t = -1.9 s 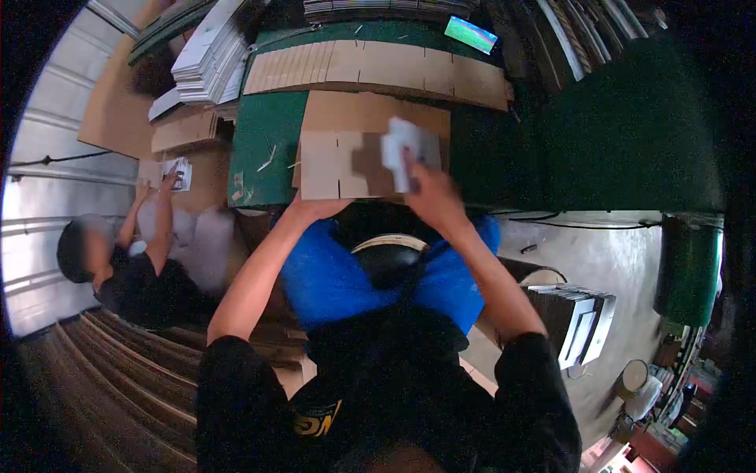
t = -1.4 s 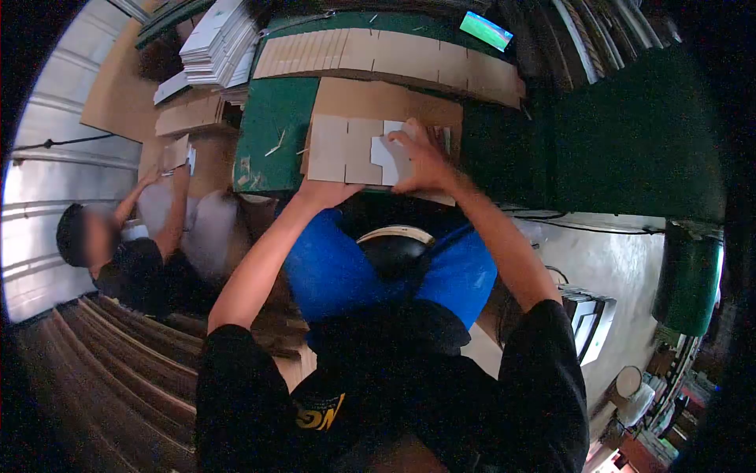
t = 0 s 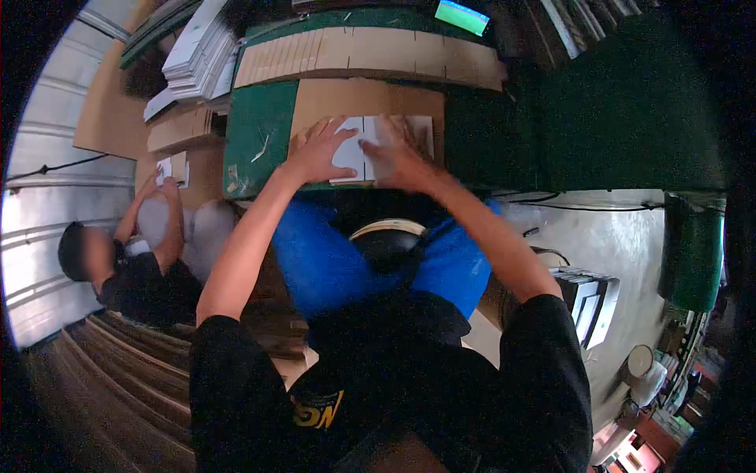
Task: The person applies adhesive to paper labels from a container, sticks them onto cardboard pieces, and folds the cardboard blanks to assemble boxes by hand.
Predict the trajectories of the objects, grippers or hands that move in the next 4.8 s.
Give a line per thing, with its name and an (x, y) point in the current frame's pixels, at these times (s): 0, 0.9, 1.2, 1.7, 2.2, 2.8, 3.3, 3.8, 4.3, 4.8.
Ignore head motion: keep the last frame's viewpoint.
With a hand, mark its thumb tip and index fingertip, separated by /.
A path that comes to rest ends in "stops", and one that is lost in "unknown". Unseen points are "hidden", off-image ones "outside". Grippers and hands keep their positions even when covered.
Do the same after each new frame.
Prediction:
brown and white cardboard box blank: (413, 53) (445, 55) (366, 140) (359, 147) (378, 145) (380, 146) (379, 146) (385, 147) (385, 147) hidden
brown and white cardboard box blank: hidden hidden (405, 52) (405, 52) (405, 52) (405, 52) (405, 52) (405, 52) (434, 58) (369, 143)
left hand: (352, 173)/(353, 130) (350, 176)/(347, 138) (349, 178)/(340, 147) (350, 176)/(342, 143) (352, 178)/(351, 125) (353, 179)/(356, 128) (357, 173)/(358, 128) (357, 173)/(358, 129) (355, 174)/(357, 138) (352, 177)/(349, 148)
right hand: (377, 187)/(360, 146) (510, 88)/(518, 83) (424, 162)/(434, 132) (385, 180)/(378, 130) (386, 183)/(379, 131) (382, 181)/(377, 132) (379, 185)/(364, 137) (431, 104)/(455, 91) (509, 93)/(520, 91) (394, 172)/(391, 142)

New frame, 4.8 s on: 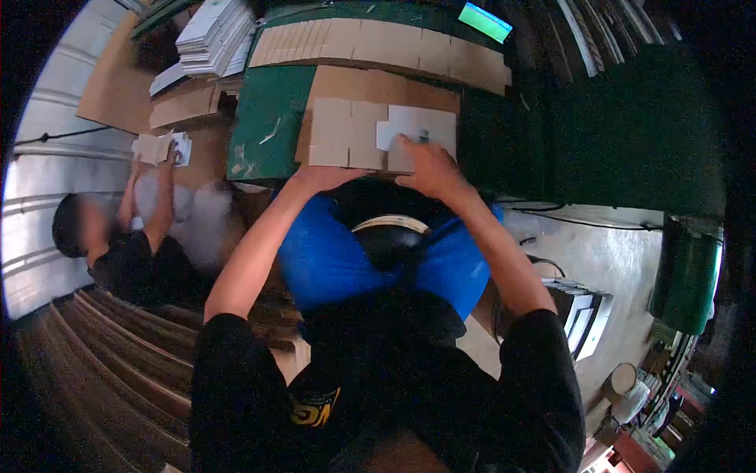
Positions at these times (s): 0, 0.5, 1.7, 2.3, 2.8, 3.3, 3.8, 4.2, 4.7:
brown and white cardboard box blank: (383, 136) (375, 136) (399, 140) (406, 151) (406, 151) hidden hidden hidden hidden
brown and white cardboard box blank: (419, 48) (419, 48) (419, 48) (419, 48) (438, 109) (377, 140) (395, 139) (399, 139) (402, 138)
left hand: (362, 169)/(362, 139) (362, 172)/(359, 138) (362, 174)/(380, 117) (367, 149)/(375, 117) (360, 155)/(363, 139) (365, 154)/(369, 138) (353, 173)/(348, 121) (364, 169)/(384, 113) (360, 169)/(384, 116)
right hand: (405, 168)/(405, 137) (397, 174)/(396, 128) (392, 178)/(384, 130) (492, 84)/(513, 90) (549, 136)/(549, 131) (403, 177)/(404, 133) (400, 175)/(402, 124) stops

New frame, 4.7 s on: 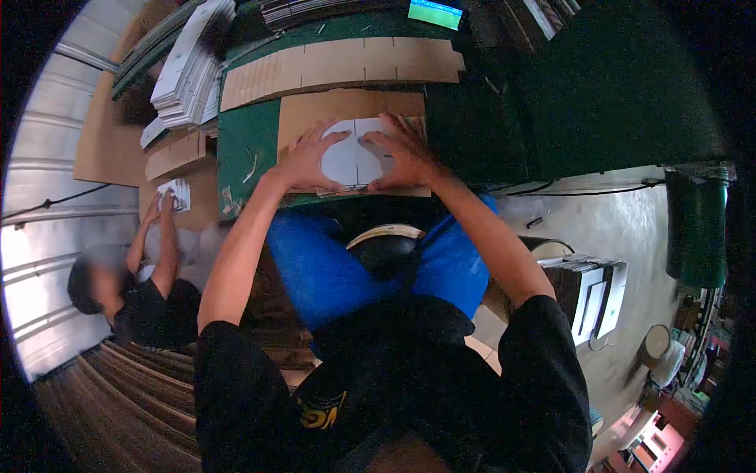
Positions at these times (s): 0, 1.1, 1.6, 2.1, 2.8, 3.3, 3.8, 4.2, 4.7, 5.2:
brown and white cardboard box blank: (369, 59) (369, 59) (370, 153) (359, 150) (371, 149) (374, 150) (373, 150) (373, 155) (373, 155) hidden
brown and white cardboard box blank: hidden hidden (357, 60) (357, 60) (357, 60) (357, 60) (357, 60) (357, 60) (386, 90) (359, 145)
left hand: (336, 190)/(348, 133) (346, 182)/(345, 141) (347, 186)/(341, 155) (345, 183)/(341, 154) (346, 184)/(357, 123) (345, 185)/(353, 129) (350, 176)/(349, 124) (348, 178)/(348, 127) (345, 172)/(339, 144) (342, 175)/(340, 156)
right hand: (374, 187)/(366, 137) (444, 73)/(461, 76) (407, 176)/(411, 144) (380, 186)/(368, 139) (380, 188)/(370, 139) (376, 188)/(370, 140) (377, 201)/(359, 162) (416, 69)/(435, 61) (490, 118)/(493, 110) (385, 185)/(375, 134)

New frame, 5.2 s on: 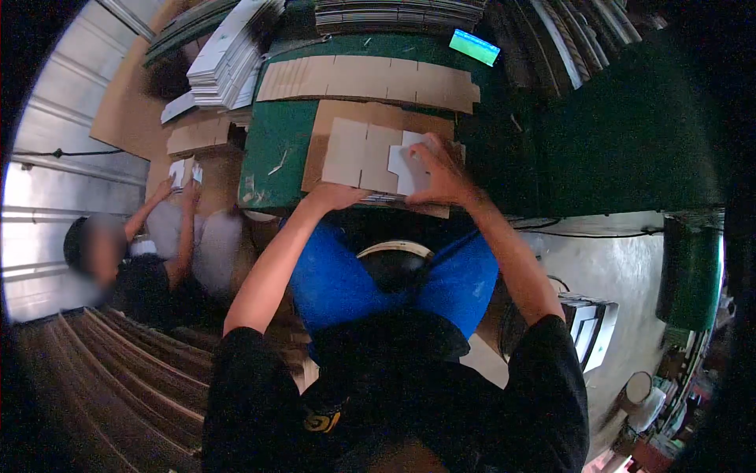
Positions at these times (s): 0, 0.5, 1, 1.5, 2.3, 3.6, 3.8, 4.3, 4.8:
brown and white cardboard box blank: (390, 160) (406, 163) (408, 164) (398, 165) (409, 161) (399, 157) (398, 155) (400, 155) (402, 163)
left hand: (370, 185)/(371, 166) (371, 190)/(381, 141) (375, 193)/(388, 143) (380, 188)/(389, 147) (388, 187)/(396, 146) (388, 188)/(393, 153) (388, 188)/(393, 152) (387, 187)/(393, 153) (383, 184)/(389, 150)
right hand: (410, 201)/(409, 151) (408, 203)/(410, 153) (407, 202)/(408, 153) (403, 206)/(396, 146) (409, 195)/(398, 168) stops

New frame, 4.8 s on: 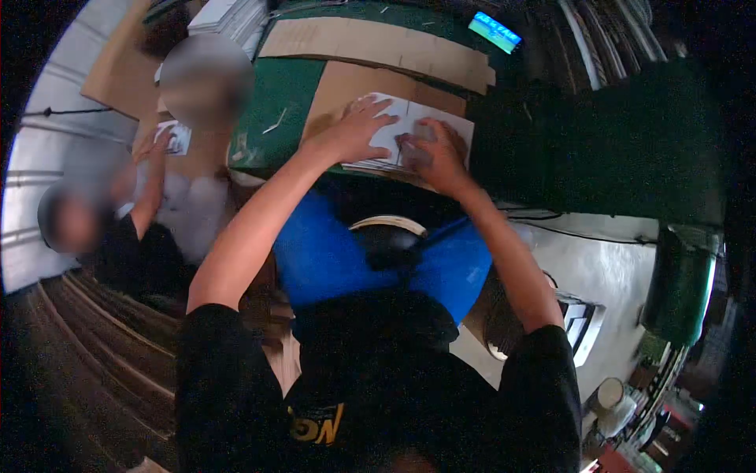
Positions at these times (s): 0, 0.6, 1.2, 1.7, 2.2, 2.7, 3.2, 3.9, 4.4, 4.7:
brown and white cardboard box blank: (402, 48) (402, 48) (445, 49) (398, 128) (393, 130) (414, 135) stops
left hand: (387, 154)/(398, 118) (386, 157)/(394, 120) (384, 156)/(390, 124) (384, 154)/(390, 128) (380, 169)/(371, 135) (383, 161)/(401, 103) stops
right hand: (413, 164)/(404, 139) (431, 113)/(451, 90) (511, 97)/(515, 91) (421, 173)/(425, 127) (412, 172)/(420, 126) (413, 178)/(419, 123) (411, 175)/(420, 124) (408, 184)/(403, 137) (404, 172)/(402, 122) (406, 174)/(401, 121)

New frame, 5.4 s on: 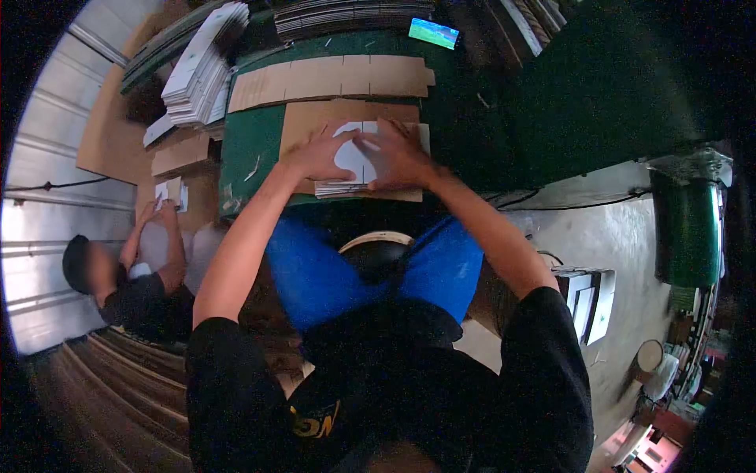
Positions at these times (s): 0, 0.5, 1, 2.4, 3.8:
brown and white cardboard box blank: (345, 76) (345, 76) (345, 76) (359, 149) (377, 151)
left hand: (349, 178)/(359, 131) (349, 177)/(357, 131) (352, 174)/(359, 134) (350, 183)/(344, 157) (352, 174)/(358, 133)
right hand: (372, 188)/(365, 137) (374, 187)/(361, 144) (384, 124)/(395, 111) (388, 184)/(375, 133) (383, 190)/(378, 123)

